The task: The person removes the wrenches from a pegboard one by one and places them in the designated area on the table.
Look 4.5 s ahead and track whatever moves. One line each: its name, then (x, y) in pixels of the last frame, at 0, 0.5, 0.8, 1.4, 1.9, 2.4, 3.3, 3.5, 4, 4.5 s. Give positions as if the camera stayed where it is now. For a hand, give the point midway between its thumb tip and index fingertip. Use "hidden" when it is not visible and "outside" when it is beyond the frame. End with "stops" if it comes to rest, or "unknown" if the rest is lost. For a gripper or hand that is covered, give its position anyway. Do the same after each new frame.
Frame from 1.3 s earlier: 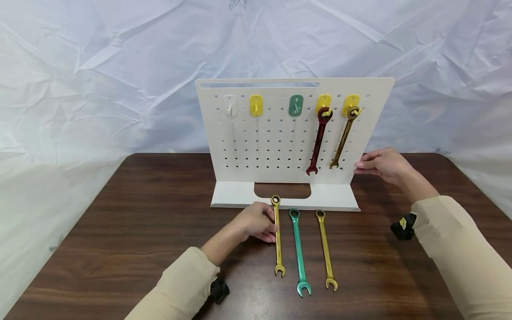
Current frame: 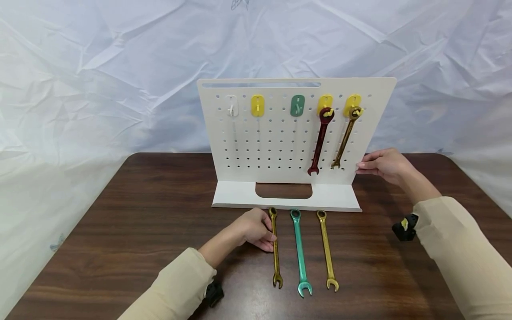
left hand: (276, 238) (274, 238) (275, 237) (275, 233) (280, 223) (280, 211) (286, 191) (288, 187) (293, 179) (307, 167)

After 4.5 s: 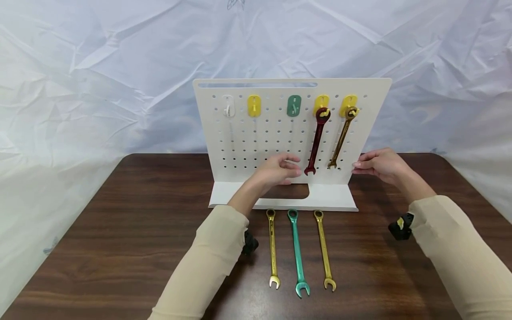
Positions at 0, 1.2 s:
left hand: (304, 167) (317, 143)

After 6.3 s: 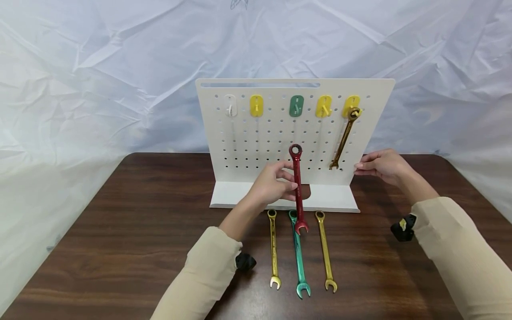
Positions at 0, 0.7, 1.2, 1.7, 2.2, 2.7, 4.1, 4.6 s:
red wrench: (298, 189) (285, 202) (276, 208) (267, 215) (260, 220) (256, 225) (247, 245) (247, 250)
left hand: (300, 178) (286, 190) (277, 197) (268, 203) (261, 207) (255, 214) (246, 230) (245, 236)

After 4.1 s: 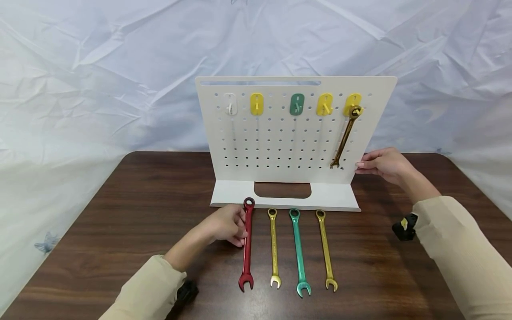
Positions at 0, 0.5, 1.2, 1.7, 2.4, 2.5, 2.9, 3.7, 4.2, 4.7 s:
left hand: (247, 230) (245, 236) (244, 238) (245, 236) (256, 207) (259, 204) (271, 188) (309, 162) (331, 152) (345, 146)

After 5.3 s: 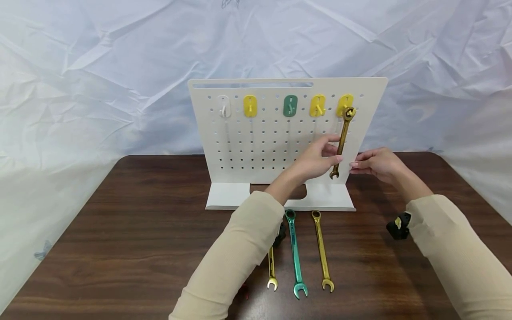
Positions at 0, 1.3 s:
gold wrench: (342, 143) (357, 151)
left hand: (346, 147) (362, 145)

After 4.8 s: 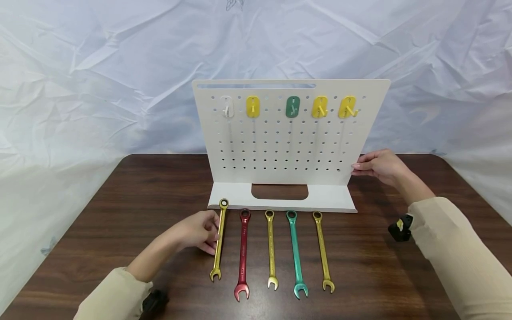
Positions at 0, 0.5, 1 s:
gold wrench: (220, 240) (217, 249) (215, 249)

